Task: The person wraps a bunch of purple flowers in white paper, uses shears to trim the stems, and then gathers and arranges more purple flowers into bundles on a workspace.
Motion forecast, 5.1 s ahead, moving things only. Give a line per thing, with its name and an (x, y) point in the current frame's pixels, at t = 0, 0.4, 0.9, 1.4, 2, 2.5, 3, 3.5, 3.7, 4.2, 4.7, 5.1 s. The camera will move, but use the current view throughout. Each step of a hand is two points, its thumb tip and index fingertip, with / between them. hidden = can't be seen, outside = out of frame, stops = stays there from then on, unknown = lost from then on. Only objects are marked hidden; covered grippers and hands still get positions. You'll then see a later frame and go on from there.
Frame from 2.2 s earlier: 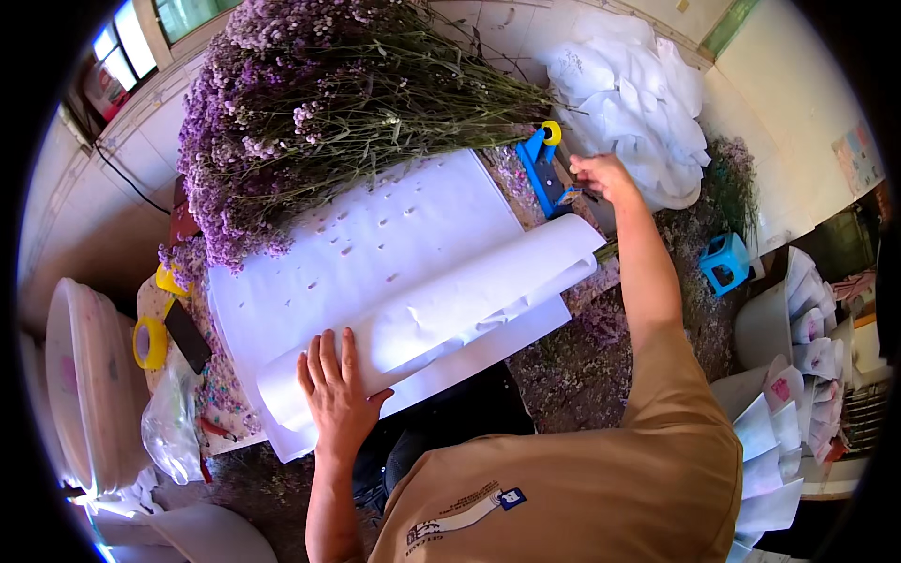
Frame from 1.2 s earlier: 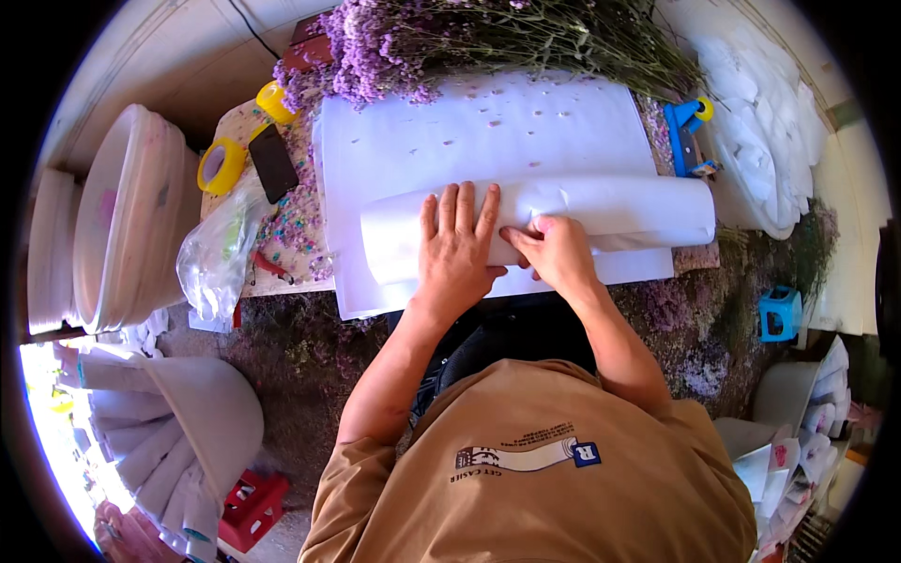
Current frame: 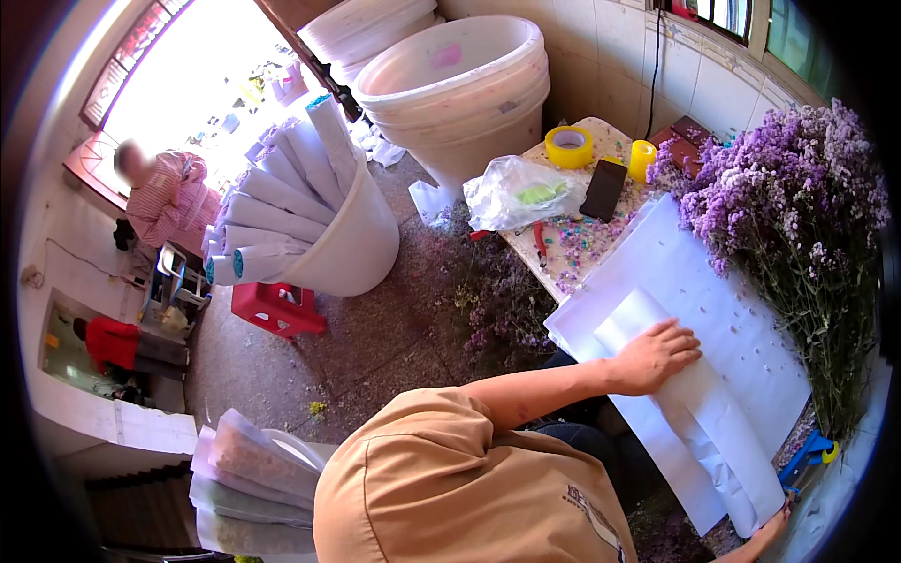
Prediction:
bouquet wrapped in white paper: (700, 408) (680, 400) (701, 410) (697, 400) (701, 402) (707, 415) (713, 422) (705, 413) (697, 410) (699, 408) (702, 400) (706, 415)
left hand: (678, 370)/(695, 347) (628, 330)/(616, 314) (625, 295)/(621, 300) (631, 296)/(630, 304) (643, 314)/(631, 298) (628, 314)/(640, 293) (626, 330)/(646, 308) (617, 302)/(620, 267) (618, 310)/(615, 295) (636, 299)/(632, 302) (641, 295)/(635, 275) (679, 411)/(712, 388)
right hand: (788, 501)/(785, 499) (782, 504)/(776, 506) (833, 458)/(817, 468) (633, 345)/(649, 360) (632, 357)/(674, 299) (660, 387)/(703, 316) (810, 481)/(803, 488) (780, 500)/(779, 499) (790, 513)/(784, 518) (641, 330)/(639, 352) (661, 353)/(689, 329) (702, 448)/(722, 384)

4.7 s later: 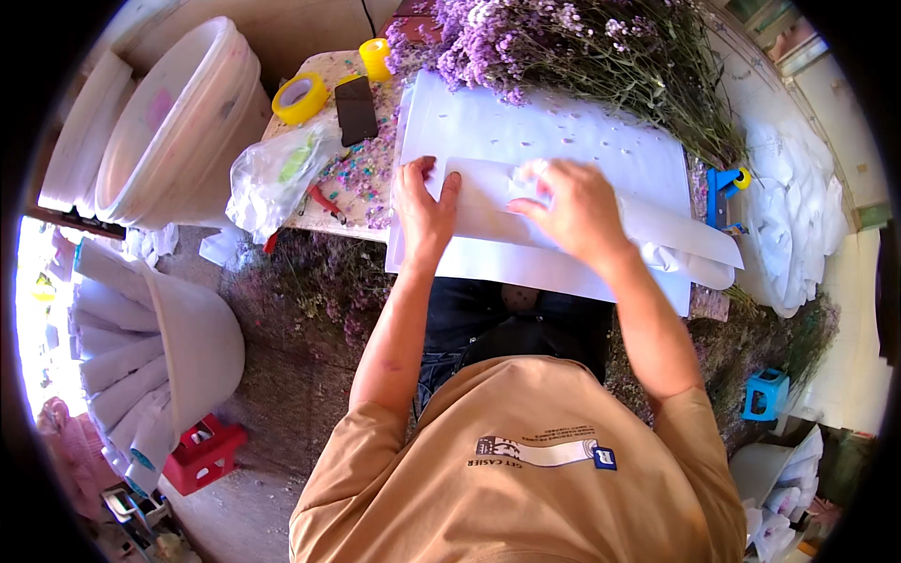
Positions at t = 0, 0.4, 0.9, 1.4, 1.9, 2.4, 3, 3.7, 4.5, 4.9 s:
bouquet wrapped in white paper: (591, 221) (600, 228) (598, 212) (593, 228) (599, 211) (601, 200) (609, 211) (660, 209) (584, 198) (569, 202)
left hand: (456, 176)/(436, 164) (576, 244)/(588, 202) (518, 186)/(539, 154) (602, 233)/(628, 208) (625, 230)/(647, 204) (617, 206)/(653, 226) (672, 262)/(680, 244) (705, 258)/(699, 258) (692, 267)/(698, 263) (700, 281)/(716, 264)
right hand: (517, 211)/(528, 171) (624, 256)/(594, 193) (644, 240)/(638, 201) (659, 255)/(665, 237) (661, 245)/(661, 219) (647, 248)/(661, 208) (703, 255)/(706, 232) (712, 271)/(703, 269) (720, 244)/(717, 243) (708, 288)/(726, 248)

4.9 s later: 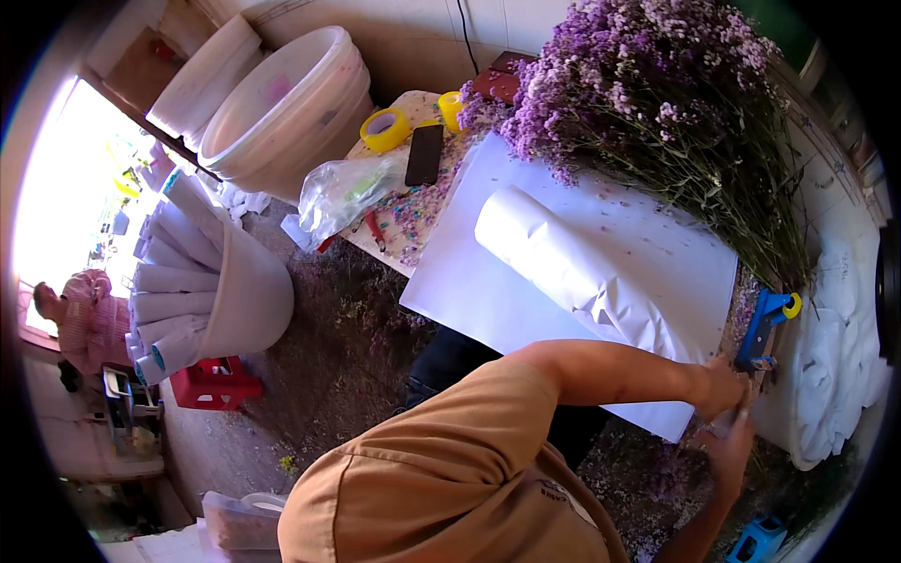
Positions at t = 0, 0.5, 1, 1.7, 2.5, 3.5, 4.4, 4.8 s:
bouquet wrapped in white paper: (598, 293) (597, 282) (596, 294) (646, 355) (624, 343) (620, 327) (612, 303) (601, 275)
red-handled pruning shears: (370, 225) (370, 225) (339, 227) (677, 457) (690, 512) (686, 506) (694, 504) (717, 529)
left hand: (706, 411)/(732, 398) (349, 239)/(348, 233) (304, 234)/(305, 228) (624, 435)/(647, 432) (655, 402)/(692, 408) (661, 406)/(685, 406) (663, 400)/(686, 399) (677, 444)/(700, 431)
right hand: (710, 422)/(745, 383) (669, 409)/(709, 345) (691, 405)/(717, 354) (671, 467)/(682, 435) (680, 518)/(686, 506) (669, 514)/(691, 497) (687, 501)/(695, 498) (722, 517)/(713, 510)

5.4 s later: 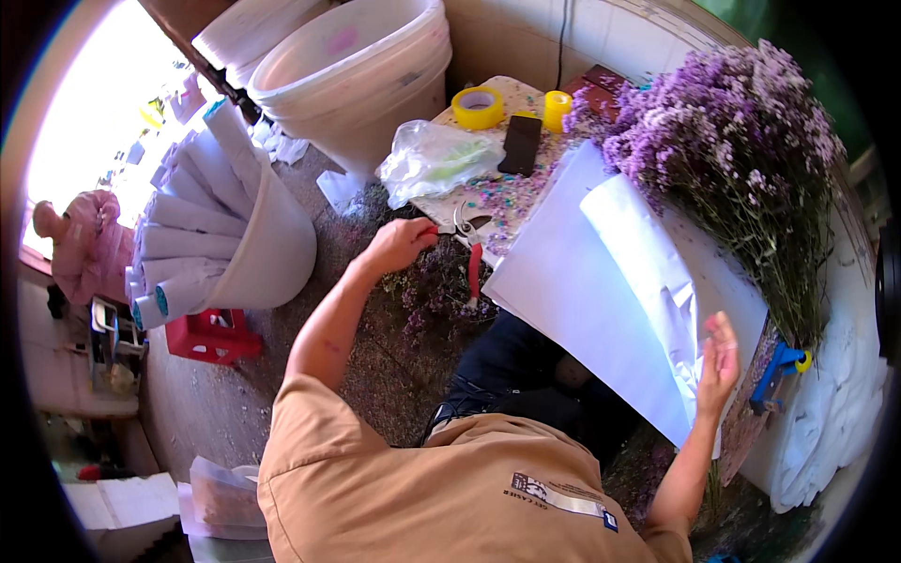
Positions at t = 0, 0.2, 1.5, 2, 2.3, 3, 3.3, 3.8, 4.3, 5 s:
bouquet wrapped in white paper: (659, 281) (659, 281) hidden (103, 241) hidden hidden hidden hidden hidden hidden
pale pink flower sprig: hidden hidden hidden hidden hidden hidden (774, 187) (825, 152) hidden (553, 237)
purple flower sprig: hidden hidden hidden hidden hidden hidden hidden (667, 165) (561, 254) (612, 224)
right hand: (703, 342)/(719, 315) (700, 312)/(720, 275) (674, 355)/(677, 289) (652, 340)/(653, 299) (691, 324)/(697, 304) (762, 259)/(765, 259) (802, 235)/(806, 232) unknown

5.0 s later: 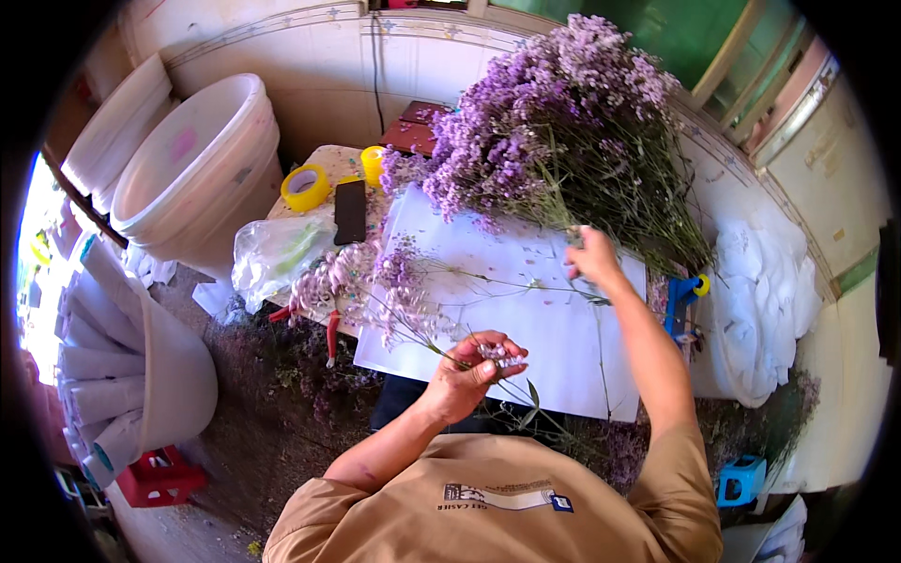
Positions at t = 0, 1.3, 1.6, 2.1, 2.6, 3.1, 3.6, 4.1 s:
pale pink flower sprig: (380, 303) (387, 337) (382, 329) (360, 346) (395, 341) (483, 306) (458, 342) (485, 319)
purple flower sprig: (429, 267) (503, 271) (515, 123) (642, 127) (380, 347) (380, 347) (380, 347) (412, 317)
left hand: (490, 367)/(502, 341) (499, 376)/(503, 369) (500, 380)/(508, 374) (482, 391)/(485, 385) (525, 377)/(529, 369) (475, 336)/(469, 279) (496, 399)/(508, 353) (487, 339)/(493, 308)
right hand: (563, 250)/(567, 236) (633, 220)/(636, 214) (721, 163)/(725, 170) (852, 227)/(849, 219) (577, 370)/(585, 328) (625, 344)/(620, 330) (574, 356)/(573, 329) (610, 243)/(631, 195)

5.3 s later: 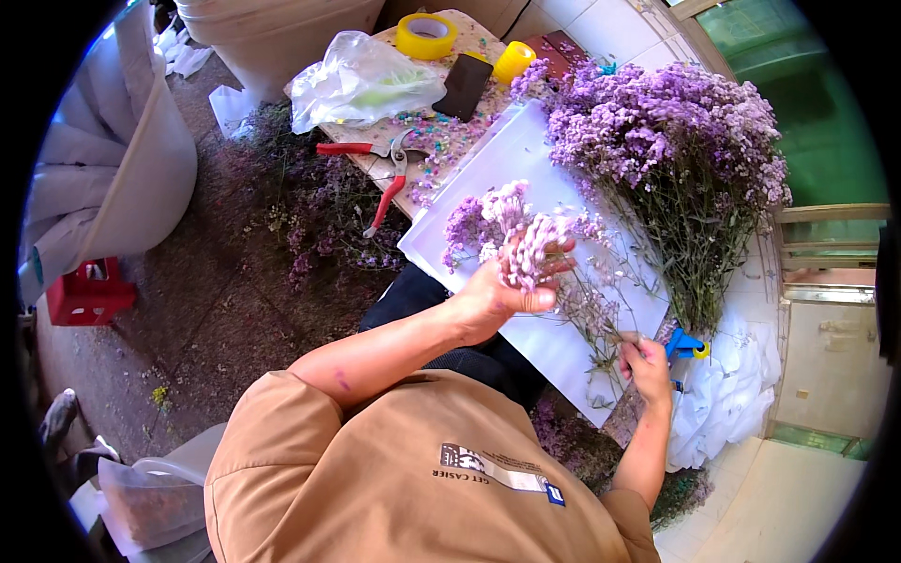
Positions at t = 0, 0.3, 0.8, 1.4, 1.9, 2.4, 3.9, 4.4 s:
pale pink flower sprig: (504, 214) (521, 242) (540, 273) (549, 277) (556, 282) (557, 279) hidden hidden
purple flower sprig: (470, 232) (470, 232) (493, 226) (501, 222) (496, 217) (491, 215) (493, 226) (493, 226)
light purple flower sprig: (549, 260) (539, 248) (545, 255) (545, 253) (549, 254) (548, 252) (526, 237) (526, 237)
bunch of purple flowers: hidden hidden hidden (603, 210) (637, 212) (595, 190) (697, 196) (653, 251)
left hand: (555, 302)/(562, 233) (498, 273)/(484, 198) (533, 277)/(538, 240) (531, 274)/(539, 244) (535, 273)/(545, 246) (531, 270)/(539, 242) (631, 282)/(659, 258) (662, 274)/(695, 219)
right hand: (625, 346)/(616, 341) (592, 308)/(588, 313) (582, 307)/(588, 294) (657, 272)/(658, 268) (722, 257)/(710, 239) (647, 292)/(660, 270) (823, 283)/(827, 281) (700, 385)/(694, 371)

